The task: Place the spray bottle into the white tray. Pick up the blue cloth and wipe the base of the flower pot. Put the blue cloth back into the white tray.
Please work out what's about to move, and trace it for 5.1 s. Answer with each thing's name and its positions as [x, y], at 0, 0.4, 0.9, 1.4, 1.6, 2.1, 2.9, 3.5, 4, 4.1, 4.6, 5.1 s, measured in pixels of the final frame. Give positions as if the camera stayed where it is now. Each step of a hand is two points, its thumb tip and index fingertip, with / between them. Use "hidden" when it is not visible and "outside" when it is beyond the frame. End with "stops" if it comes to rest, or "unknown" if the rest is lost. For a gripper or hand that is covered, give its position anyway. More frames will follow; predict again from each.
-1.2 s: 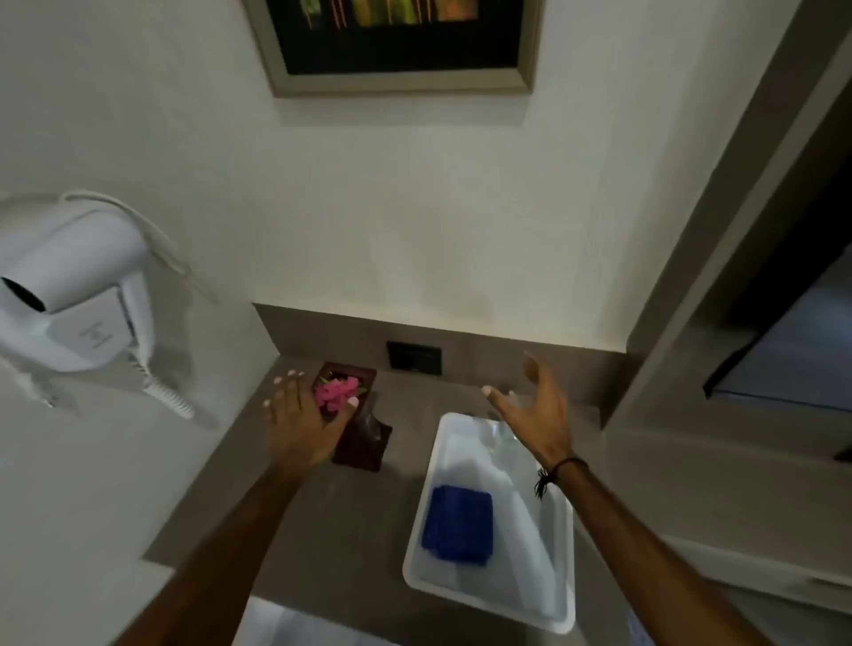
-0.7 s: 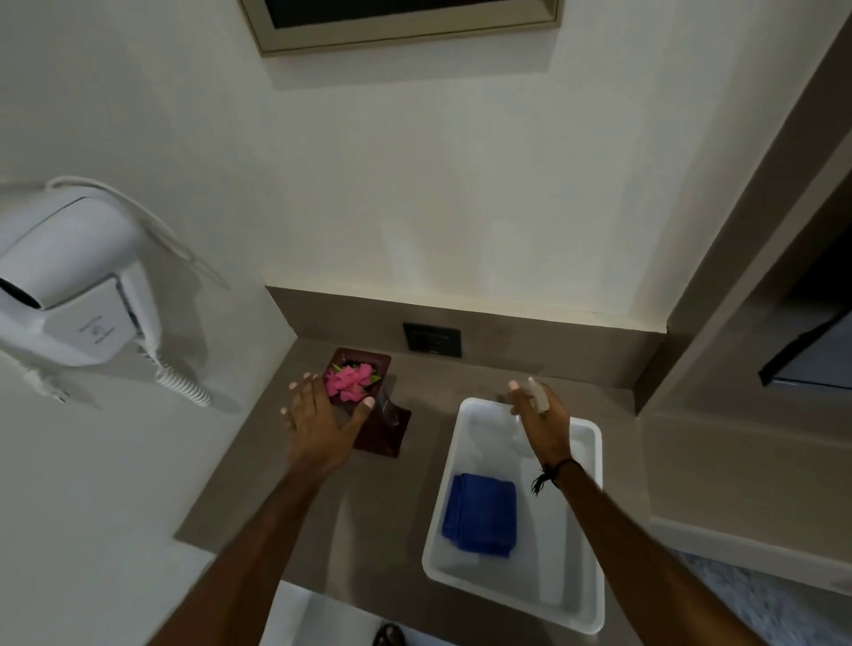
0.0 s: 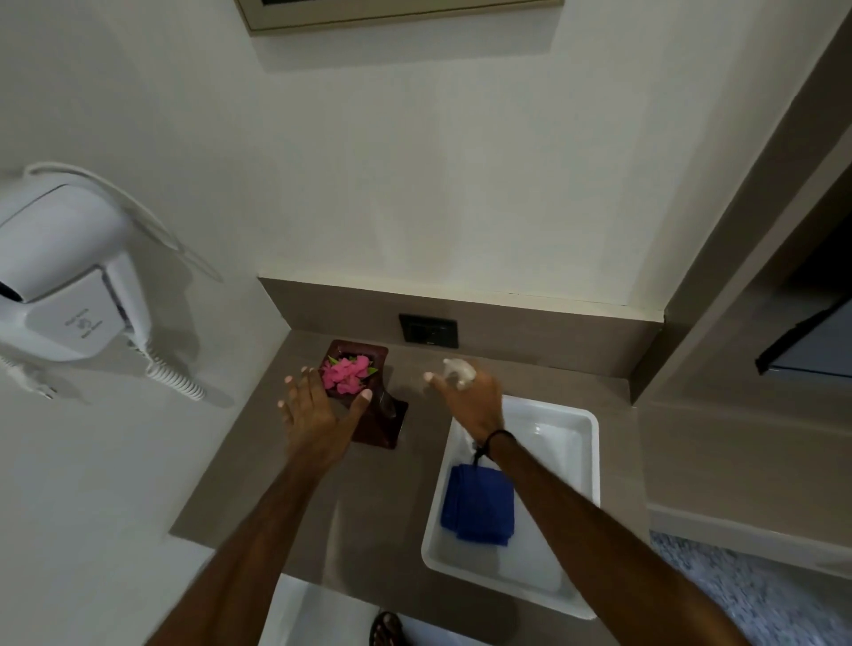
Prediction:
clear spray bottle: [462, 393] [523, 420] stops
folded blue cloth: [478, 503] [478, 503] [475, 502] [444, 421] [389, 387] [408, 394] [406, 394] [385, 389] [409, 392] [409, 391] [407, 440] [494, 490]
left hand: [366, 392]/[311, 367] [367, 392]/[312, 367] [368, 393]/[309, 368] [365, 392]/[308, 369] [365, 393]/[311, 370] [365, 393]/[311, 370] [366, 390]/[318, 370] [367, 391]/[316, 374] [365, 392]/[312, 373] [365, 391]/[311, 372] [358, 393]/[295, 385] [473, 488]/[461, 474]
right hand: [428, 376]/[443, 372] [503, 383]/[509, 392] [479, 501]/[511, 490] [441, 417]/[457, 408] [378, 404]/[381, 400] [397, 420]/[400, 399] [404, 417]/[398, 412] [385, 399]/[383, 392] [399, 413]/[399, 404] [402, 413]/[401, 405] [418, 443]/[413, 428] [511, 493]/[508, 482]

